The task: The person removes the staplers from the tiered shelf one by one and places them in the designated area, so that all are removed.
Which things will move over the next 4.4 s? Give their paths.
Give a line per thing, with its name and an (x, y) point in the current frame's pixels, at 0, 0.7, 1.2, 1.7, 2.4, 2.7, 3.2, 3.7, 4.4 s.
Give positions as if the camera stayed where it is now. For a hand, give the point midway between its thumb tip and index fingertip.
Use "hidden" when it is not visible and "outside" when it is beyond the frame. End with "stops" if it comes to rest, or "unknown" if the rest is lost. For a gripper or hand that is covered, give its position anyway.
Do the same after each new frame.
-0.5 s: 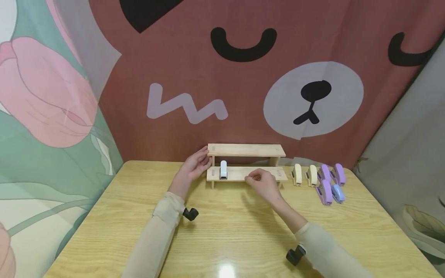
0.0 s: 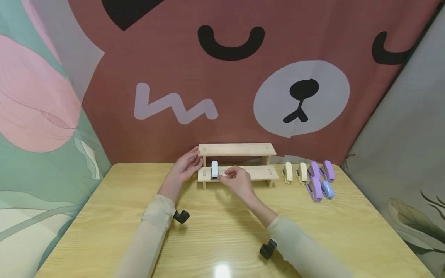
white mini stapler: (214, 170) (215, 169) (214, 169) (215, 170) (223, 169) (230, 173) (245, 176) (270, 180) (296, 185)
right hand: (224, 176) (214, 173) (214, 176) (215, 176) (224, 176) (231, 180) (246, 183) (270, 187) (296, 191)

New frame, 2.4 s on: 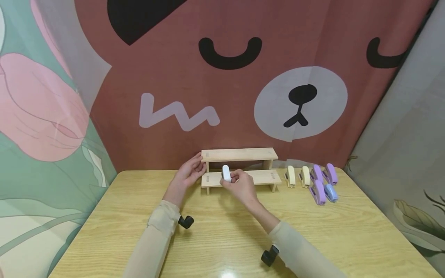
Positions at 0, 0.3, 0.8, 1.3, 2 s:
white mini stapler: (226, 174) (233, 177) (247, 180) (273, 184) (298, 188)
right hand: (226, 180) (234, 184) (248, 187) (273, 190) (298, 194)

